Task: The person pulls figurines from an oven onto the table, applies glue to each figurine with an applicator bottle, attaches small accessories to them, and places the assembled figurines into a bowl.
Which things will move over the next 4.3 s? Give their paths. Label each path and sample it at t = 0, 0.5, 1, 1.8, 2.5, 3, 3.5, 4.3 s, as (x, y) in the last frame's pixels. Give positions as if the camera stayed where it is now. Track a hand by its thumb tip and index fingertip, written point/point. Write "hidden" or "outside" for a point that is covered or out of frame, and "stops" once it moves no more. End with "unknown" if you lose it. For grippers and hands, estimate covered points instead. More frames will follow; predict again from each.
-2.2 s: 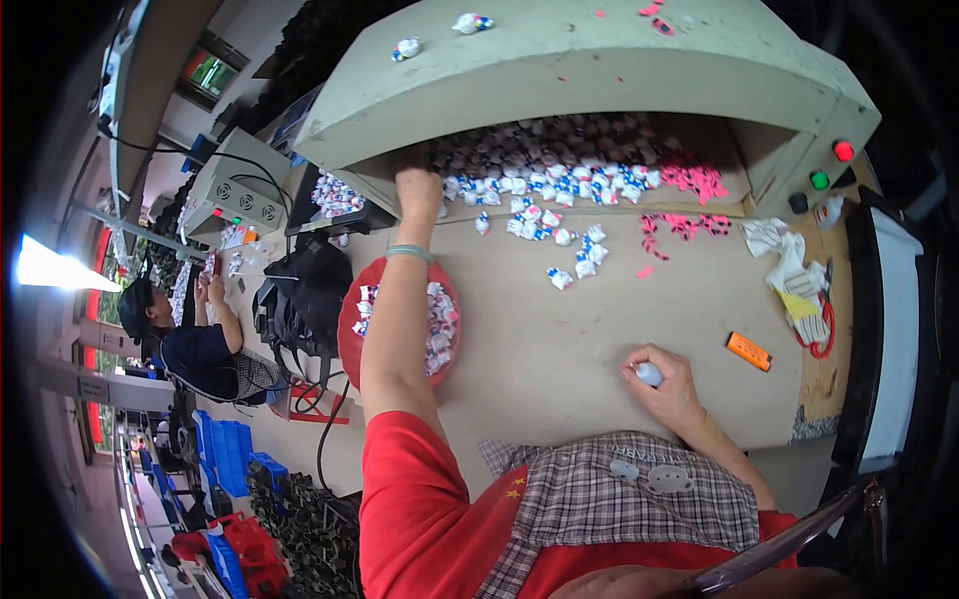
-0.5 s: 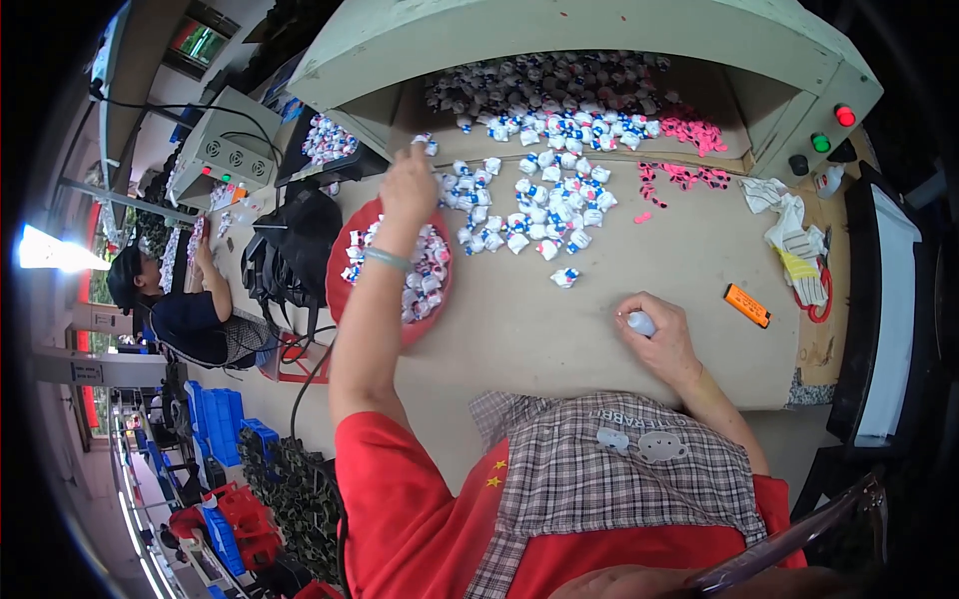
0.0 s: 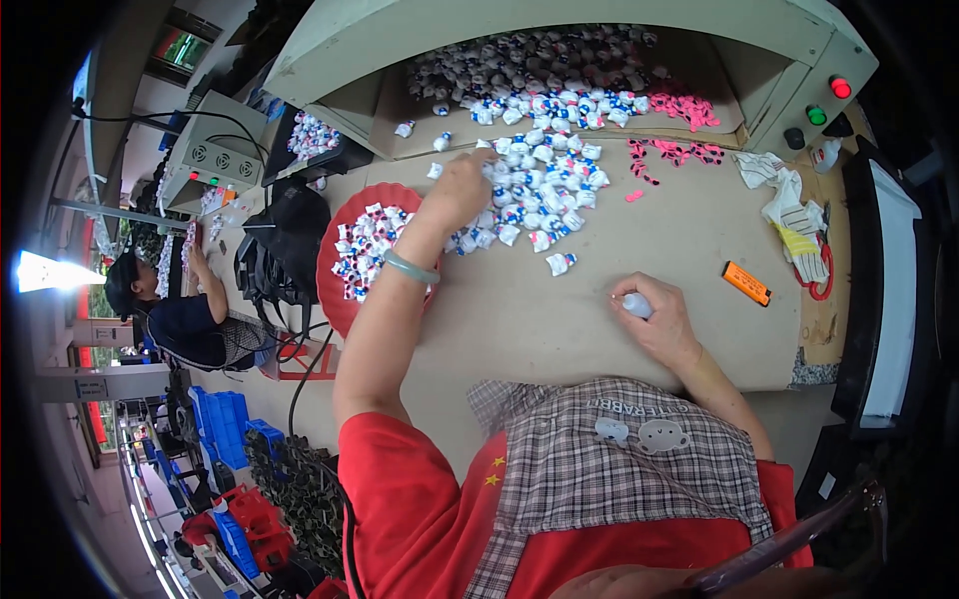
glue applicator bottle: (637, 305) (635, 306) (634, 307) (659, 288) (672, 292) (672, 303) (665, 304) (660, 305)
white and blue cat figurine: (560, 264) (560, 264) (560, 264) (572, 285) (577, 298) (583, 302) stops
left hand: (478, 176)/(492, 153) (444, 175)/(444, 170) (514, 280)/(530, 257) (572, 294)/(571, 272) (574, 310)/(578, 277) (582, 315)/(585, 282) stops
right hand: (616, 303)/(622, 295) (613, 302)/(619, 295) (613, 307)/(618, 299) (649, 300)/(650, 269) (649, 303)/(665, 270) (667, 307)/(675, 273) (657, 307)/(668, 275) (646, 313)/(664, 280)

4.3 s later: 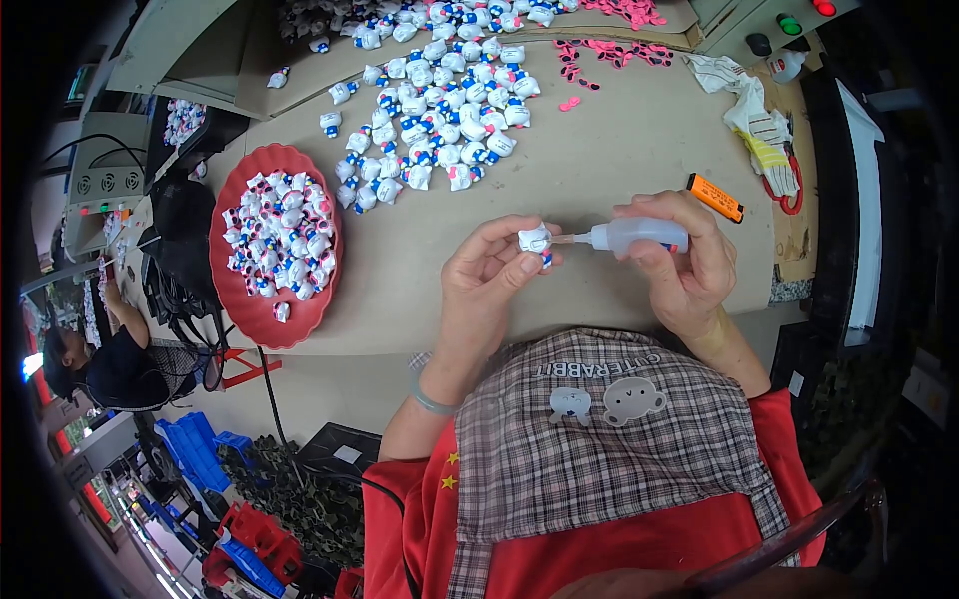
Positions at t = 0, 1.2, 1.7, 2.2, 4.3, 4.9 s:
glue applicator bottle: (641, 235) (648, 234) (651, 231) (648, 238) (614, 109) (643, 194)
right hand: (624, 248)/(642, 201) (635, 244)/(650, 199) (639, 241)/(654, 196) (634, 244)/(649, 202) (586, 115)/(588, 117) (609, 209)/(595, 200)

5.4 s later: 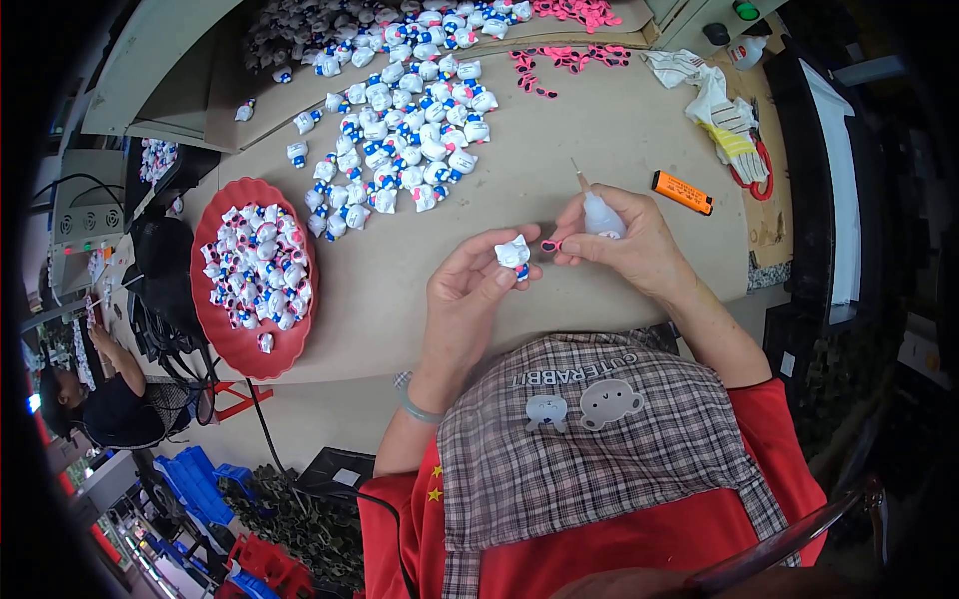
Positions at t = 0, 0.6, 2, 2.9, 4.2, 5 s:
glue applicator bottle: (602, 217) (581, 231) (592, 238) (596, 244) (599, 239) (602, 230)
white and blue cat figurine: (514, 256) (508, 258) (530, 253) (535, 253) (494, 250) (285, 233)
tiny pink sunglasses: (551, 246) (537, 257) (538, 261) (542, 262) (488, 249) hidden
left hand: (512, 268)/(512, 230) (504, 272)/(509, 235) (531, 270)/(525, 232) (534, 276)/(531, 236) (474, 247)/(492, 222) (318, 242)/(309, 212)
right hand: (567, 241)/(561, 223) (552, 250)/(550, 249) (555, 254)/(555, 252) (562, 255)/(561, 252) (559, 248)/(566, 245) (567, 239)/(573, 238)

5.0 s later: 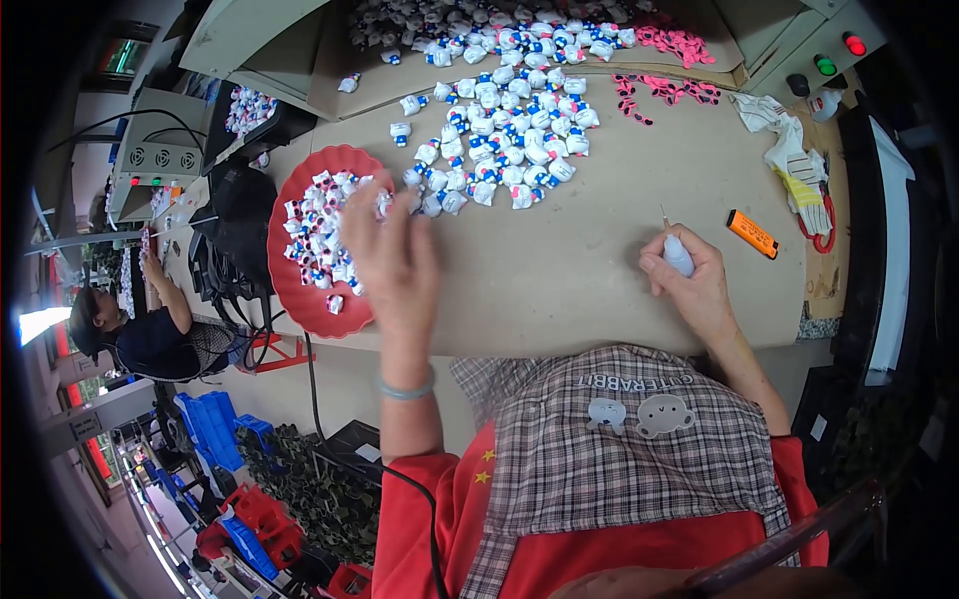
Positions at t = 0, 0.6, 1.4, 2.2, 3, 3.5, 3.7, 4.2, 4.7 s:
glue applicator bottle: (677, 256) (678, 257) (702, 238) (691, 263) (688, 264) (682, 261) (692, 258) stops
white and blue cat figurine: (524, 196) (531, 214) (588, 258) stops
left hand: (414, 218)/(412, 189) (531, 222)/(526, 202) (584, 268)/(590, 230) stops
right hand: (645, 259)/(650, 260) (653, 256)/(654, 245) (696, 237)/(704, 200) (678, 267)/(693, 223) (672, 268)/(692, 226) (668, 268)/(687, 226) (682, 263)/(695, 221) stops

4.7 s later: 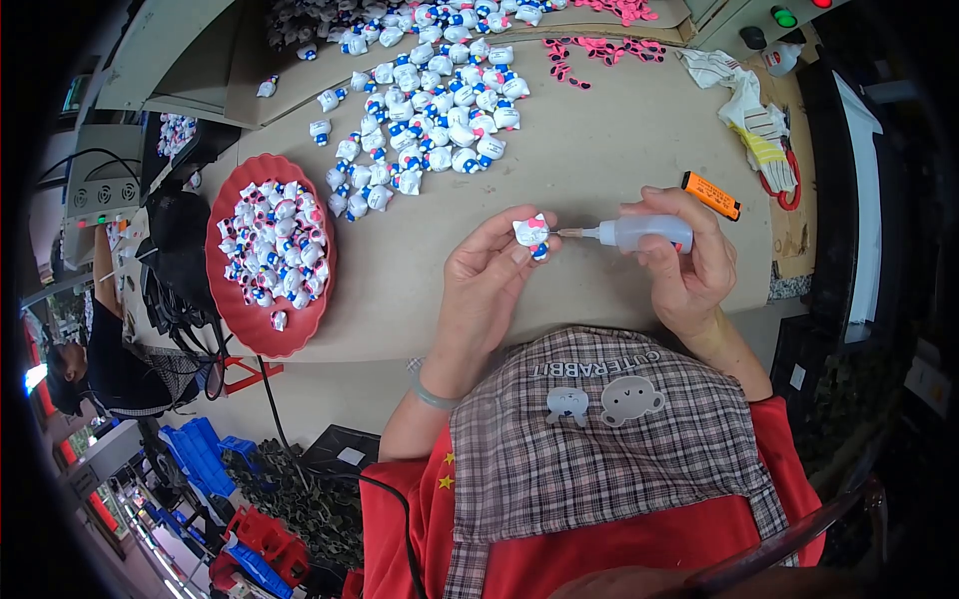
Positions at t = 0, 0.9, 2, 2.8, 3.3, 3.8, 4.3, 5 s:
glue applicator bottle: (646, 232) (644, 231) (643, 105) (641, 197) (628, 235) (621, 238) (619, 239) (628, 225)
white and blue cat figurine: (532, 237) (532, 235) (537, 235) (542, 233) (554, 237) (558, 243) (555, 239) (512, 226)
tiny pink sunglasses: hidden hidden hidden (576, 211) (562, 250) (563, 250) (558, 248) (515, 229)
right hand: (636, 239)/(649, 193) (634, 237)/(647, 190) (611, 116)/(616, 102) (592, 213)/(588, 207) (580, 252)/(584, 245) (580, 250)/(586, 242) (572, 244)/(593, 231) (582, 234)/(595, 217)

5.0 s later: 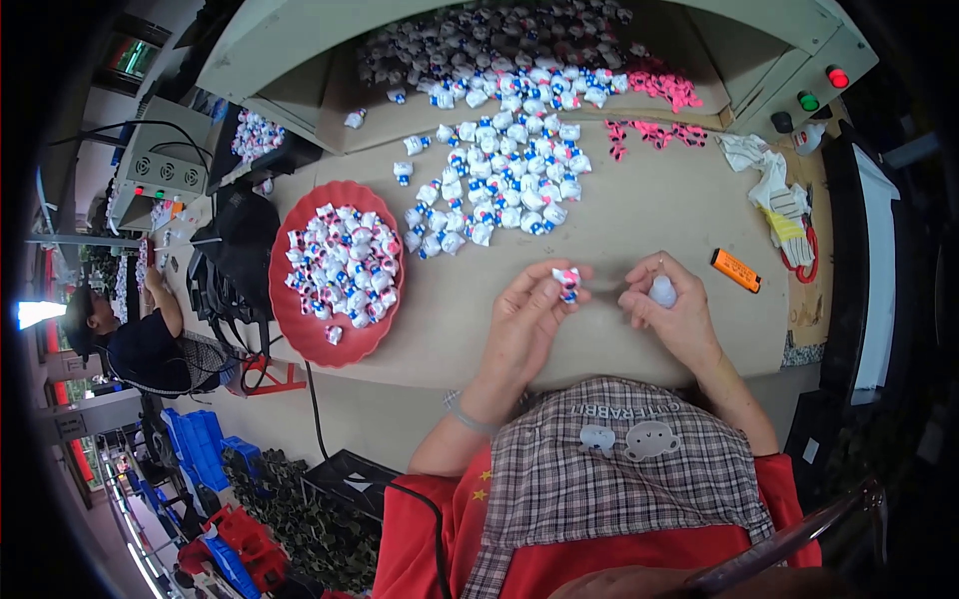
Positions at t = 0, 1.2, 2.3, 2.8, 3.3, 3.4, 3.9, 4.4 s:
glue applicator bottle: (662, 292) (670, 289) (665, 282) (685, 272) (694, 282) (692, 289) (682, 298) (677, 302)
white and blue cat figurine: hidden hidden (533, 268) (575, 287) (585, 295) stops
left hand: (554, 282)/(567, 263) (398, 239)/(412, 195) (519, 265)/(534, 245) (570, 295)/(572, 265) (581, 306)/(585, 268) stops
right hand: (623, 297)/(635, 284) (634, 295)/(638, 287) (662, 278)/(647, 250) (677, 272)/(678, 239) (702, 273)/(693, 241) (702, 285)/(694, 249) (680, 301)/(685, 262) (671, 303)/(680, 269)

